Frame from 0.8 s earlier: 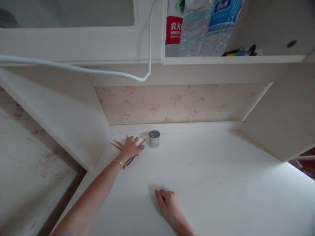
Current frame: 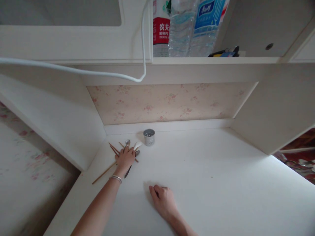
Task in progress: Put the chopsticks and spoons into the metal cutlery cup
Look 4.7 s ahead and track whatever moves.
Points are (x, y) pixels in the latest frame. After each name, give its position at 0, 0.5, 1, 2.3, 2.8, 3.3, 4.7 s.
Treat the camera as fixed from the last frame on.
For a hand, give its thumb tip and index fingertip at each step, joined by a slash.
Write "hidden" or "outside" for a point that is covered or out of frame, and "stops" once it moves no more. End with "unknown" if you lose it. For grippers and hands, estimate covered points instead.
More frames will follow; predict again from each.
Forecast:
light wooden chopstick: (105, 172) (95, 208) (98, 193) (90, 171) (100, 170) (112, 168) (95, 177)
light wooden chopstick: (129, 153) (126, 183) (129, 175) (128, 187) (125, 184) (125, 184) (128, 193)
reddish-brown wooden chopstick: (117, 151) (111, 180) (114, 172) (117, 176) stops
reddish-brown wooden chopstick: (115, 151) (109, 175) (113, 173) (115, 183) stops
large metal spoon: (131, 165) (128, 200) (130, 189) (128, 197) stops
thin long-handled metal spoon: (126, 147) (125, 156) (125, 156) (115, 190) (118, 180) stops
white ceramic soup spoon: (137, 146) (137, 170) (140, 163) (139, 164) (136, 168) stops
left hand: (134, 151)/(135, 149) (132, 179)/(133, 173) (136, 163)/(135, 157) (128, 164)/(129, 158) (98, 171)/(102, 168) (113, 169)/(115, 165) (132, 172)/(133, 165)
right hand: (151, 186)/(154, 199) (150, 195)/(153, 206) stops

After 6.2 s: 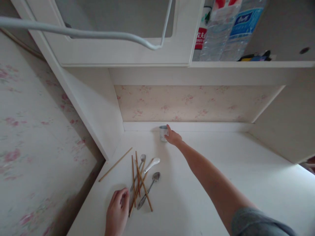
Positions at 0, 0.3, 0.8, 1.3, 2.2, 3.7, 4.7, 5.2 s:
metal cutlery cup: (163, 133) (164, 134) (177, 152) (182, 168) stops
light wooden chopstick: (116, 165) (116, 165) (116, 165) (116, 165) (121, 158) (181, 153) stops
left hand: (128, 193)/(129, 191) (129, 193)/(130, 191) (134, 192)/(134, 191) (138, 185)/(138, 184) (120, 158)/(120, 161) (183, 152)/(183, 153) unknown
right hand: (165, 135)/(167, 126) (165, 135)/(167, 134) (182, 158)/(181, 157) (189, 176)/(186, 173) (201, 189)/(198, 186) (200, 188)/(197, 186) (169, 188)/(167, 190) (142, 181)/(141, 175)

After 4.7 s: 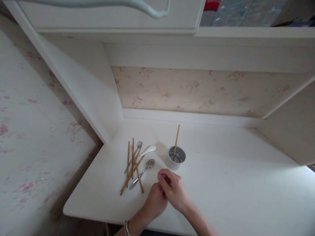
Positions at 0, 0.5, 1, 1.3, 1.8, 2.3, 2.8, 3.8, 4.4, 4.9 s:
light wooden chopstick: (138, 172) (138, 173) (143, 159) (190, 128) (180, 140) (178, 142) stops
reddish-brown wooden chopstick: (133, 159) (133, 159) (133, 159) (133, 159) (133, 159) (133, 159) (133, 159) (133, 157) (155, 135) (172, 134)
right hand: (160, 176)/(158, 177) (135, 166)/(135, 161) (144, 159)/(140, 150) (188, 129)/(186, 128) (181, 138)/(178, 139) (180, 141)/(176, 143) (180, 143)/(176, 143) (192, 164)/(187, 165) stops

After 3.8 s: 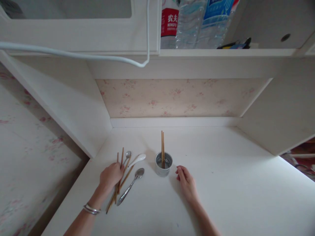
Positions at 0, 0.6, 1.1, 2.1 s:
reddish-brown wooden chopstick: (121, 170) (138, 144) (157, 141) (161, 149)
left hand: (123, 166)/(120, 172) (139, 145)/(140, 145) (159, 142)/(159, 143) (161, 152)/(162, 153)

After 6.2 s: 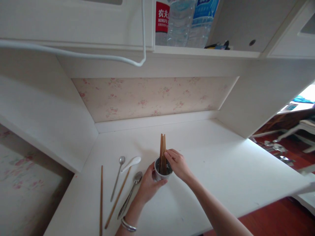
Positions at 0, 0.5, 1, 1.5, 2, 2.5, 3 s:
reddish-brown wooden chopstick: (101, 200) (101, 200) (101, 200) (102, 199) (118, 167) (158, 141) (163, 151)
left hand: (167, 181)/(160, 162) (168, 180)/(162, 161) (154, 187)/(149, 169) (105, 192)/(101, 199) (118, 166)/(117, 168) (158, 145)/(157, 145) (162, 155)/(163, 156)
right hand: (166, 152)/(163, 158) (166, 169)/(167, 153) (162, 179)/(164, 161) (162, 180)/(164, 162) (163, 180)/(165, 161) stops

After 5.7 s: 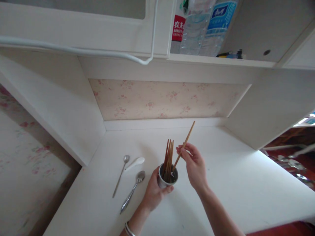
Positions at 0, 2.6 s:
light wooden chopstick: (184, 146) (177, 160)
large metal spoon: (133, 191) (167, 160)
left hand: (174, 188)/(166, 165) (164, 153)/(162, 155)
right hand: (183, 148)/(183, 145) (167, 187)/(170, 166)

